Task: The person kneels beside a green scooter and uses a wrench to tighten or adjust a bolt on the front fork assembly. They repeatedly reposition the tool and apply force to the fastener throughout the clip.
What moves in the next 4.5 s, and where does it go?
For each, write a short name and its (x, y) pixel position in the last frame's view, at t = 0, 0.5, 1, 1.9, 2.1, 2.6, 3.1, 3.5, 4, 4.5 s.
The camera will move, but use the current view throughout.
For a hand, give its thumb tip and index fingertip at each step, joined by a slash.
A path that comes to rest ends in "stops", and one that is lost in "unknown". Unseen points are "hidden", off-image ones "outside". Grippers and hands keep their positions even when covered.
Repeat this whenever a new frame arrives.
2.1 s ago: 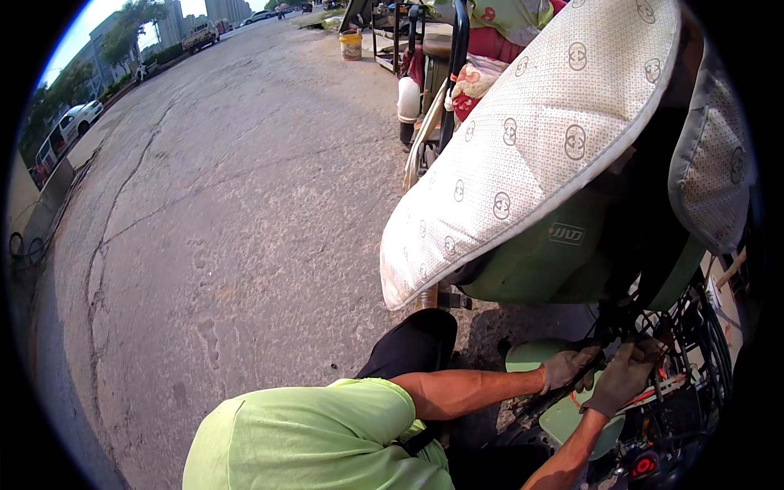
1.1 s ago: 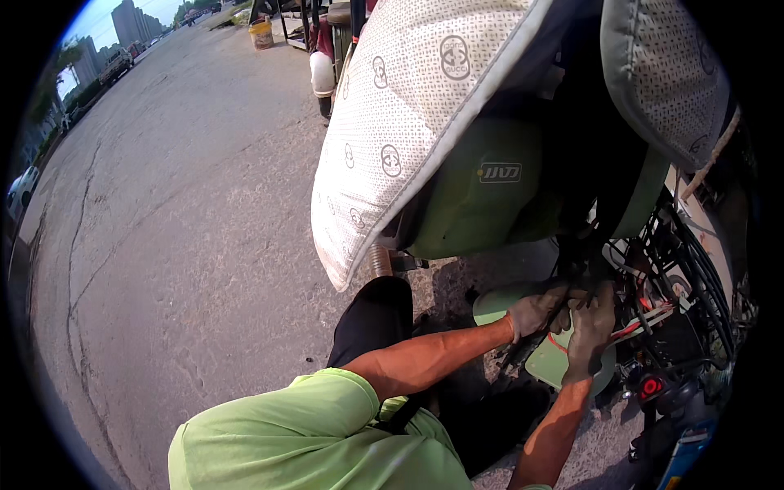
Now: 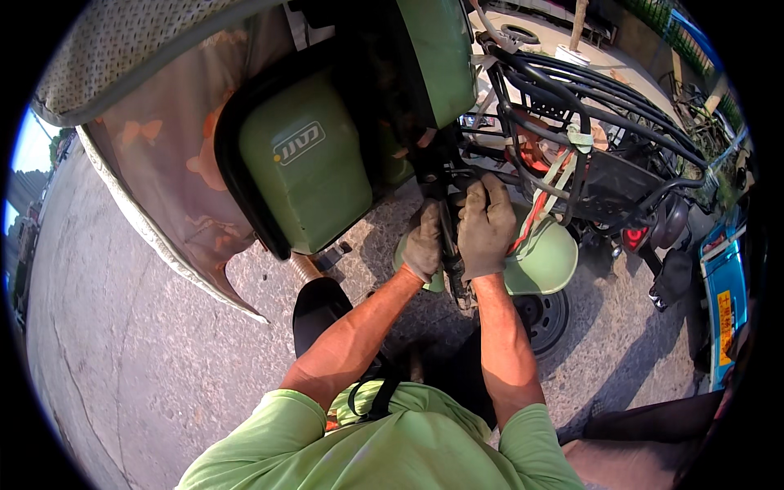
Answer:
L-shaped metal hex key: (466, 175) (463, 173) (461, 171) (468, 172) (461, 174) (465, 173) (456, 180) (453, 164) (458, 167) (462, 169)
left hand: (427, 204)/(443, 203) (425, 204)/(440, 204) (427, 206)/(445, 213) (435, 205)/(457, 208) (431, 208)/(452, 215) (438, 207)/(464, 215) (444, 209)/(467, 214) (451, 211)/(472, 210) (451, 215)/(465, 219) (438, 205)/(461, 224)
right hand: (474, 187)/(476, 177) (473, 186)/(476, 164) (474, 187)/(472, 171) (482, 175)/(469, 193) (472, 176)/(463, 189) (475, 202)/(482, 178) (487, 213)/(485, 180) (457, 191)/(483, 153) (449, 145)/(440, 128) (472, 172)/(476, 151)

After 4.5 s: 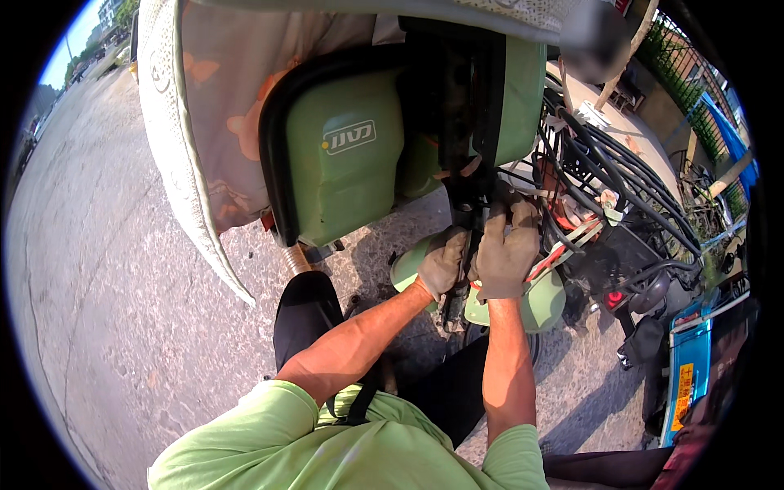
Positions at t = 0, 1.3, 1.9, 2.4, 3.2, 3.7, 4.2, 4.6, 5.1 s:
L-shaped metal hex key: (492, 205) (480, 220) hidden hidden (487, 208) (485, 208) (499, 216) stops
left hand: (456, 230)/(469, 253) (428, 222)/(455, 222) (434, 234)/(450, 233) (438, 233)/(459, 247) (448, 240)/(463, 250) (449, 239)/(461, 251) (455, 234)/(474, 249) (458, 234)/(479, 251) (455, 233)/(481, 246)
right hand: (502, 211)/(509, 192) (493, 240)/(487, 223) (488, 229)/(489, 215) (494, 229)/(496, 217) (498, 227)/(495, 212) (496, 223)/(490, 221) (497, 246)/(487, 268) (500, 250)/(486, 271) (503, 243)/(487, 266)

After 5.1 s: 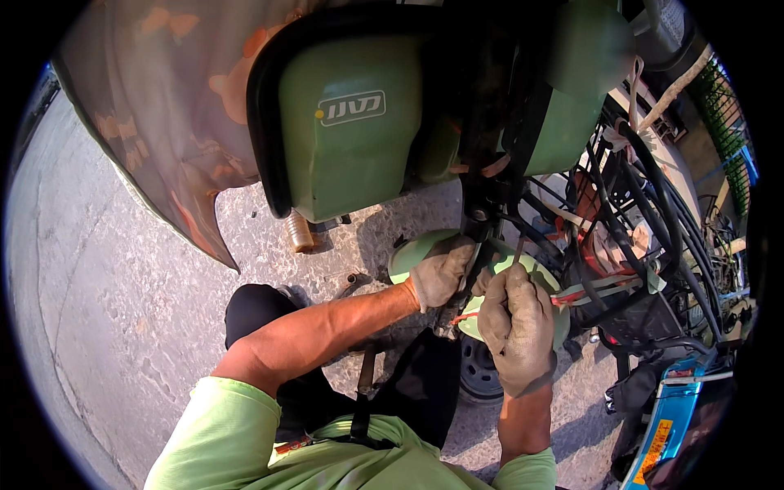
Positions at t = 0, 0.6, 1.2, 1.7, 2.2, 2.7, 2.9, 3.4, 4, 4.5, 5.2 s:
L-shaped metal hex key: (521, 240) (525, 242) (533, 250) hidden hidden hidden hidden hidden (516, 227) (502, 250) (526, 230)
left hand: (466, 240)/(493, 258) (469, 252)/(480, 262) (488, 246)/(498, 268) (485, 256)/(493, 253) (480, 262)/(493, 250) (464, 258)/(477, 256) (465, 247)/(481, 256) (459, 240)/(472, 257) (464, 243)/(478, 256) (460, 245)/(482, 258) (458, 239)/(483, 264)
right hand: (517, 270)/(492, 293) (523, 258)/(493, 284) (532, 265)/(545, 234) (567, 210)/(578, 193) (505, 185)/(518, 147) (524, 177)/(538, 151) (506, 208)/(528, 179) (523, 236)/(529, 211) (517, 245)/(525, 230) (514, 319)/(493, 280) (526, 266)/(528, 238)

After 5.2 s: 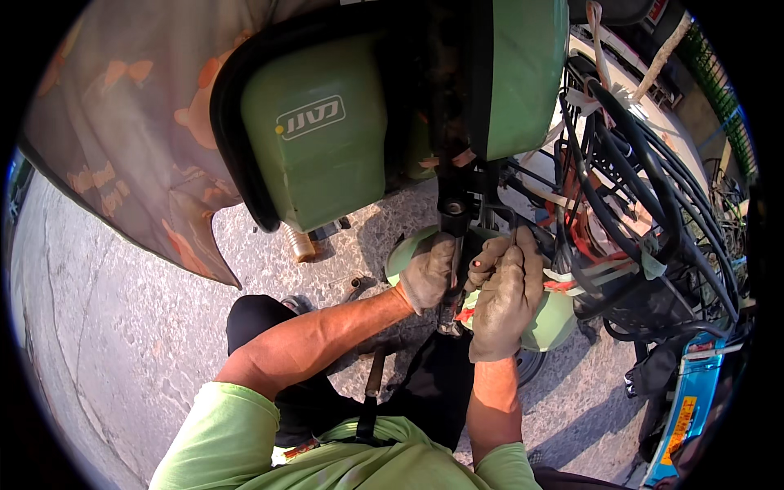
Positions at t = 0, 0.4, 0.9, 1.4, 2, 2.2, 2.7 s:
L-shaped metal hex key: (511, 217) (501, 222) (498, 217) (491, 208) (494, 206) (496, 209) (501, 210)
left hand: (440, 235)/(474, 257) (438, 237)/(465, 254) (442, 235)/(465, 251) (433, 228)/(444, 257) (422, 228)/(446, 233) (406, 224)/(416, 207) (438, 164)/(440, 152)
right hand: (514, 255)/(514, 225) (501, 250)/(503, 229) (496, 245)/(491, 237) (494, 232)/(487, 242) (496, 230)/(488, 242) (498, 229)/(487, 243) (501, 219)/(484, 237)

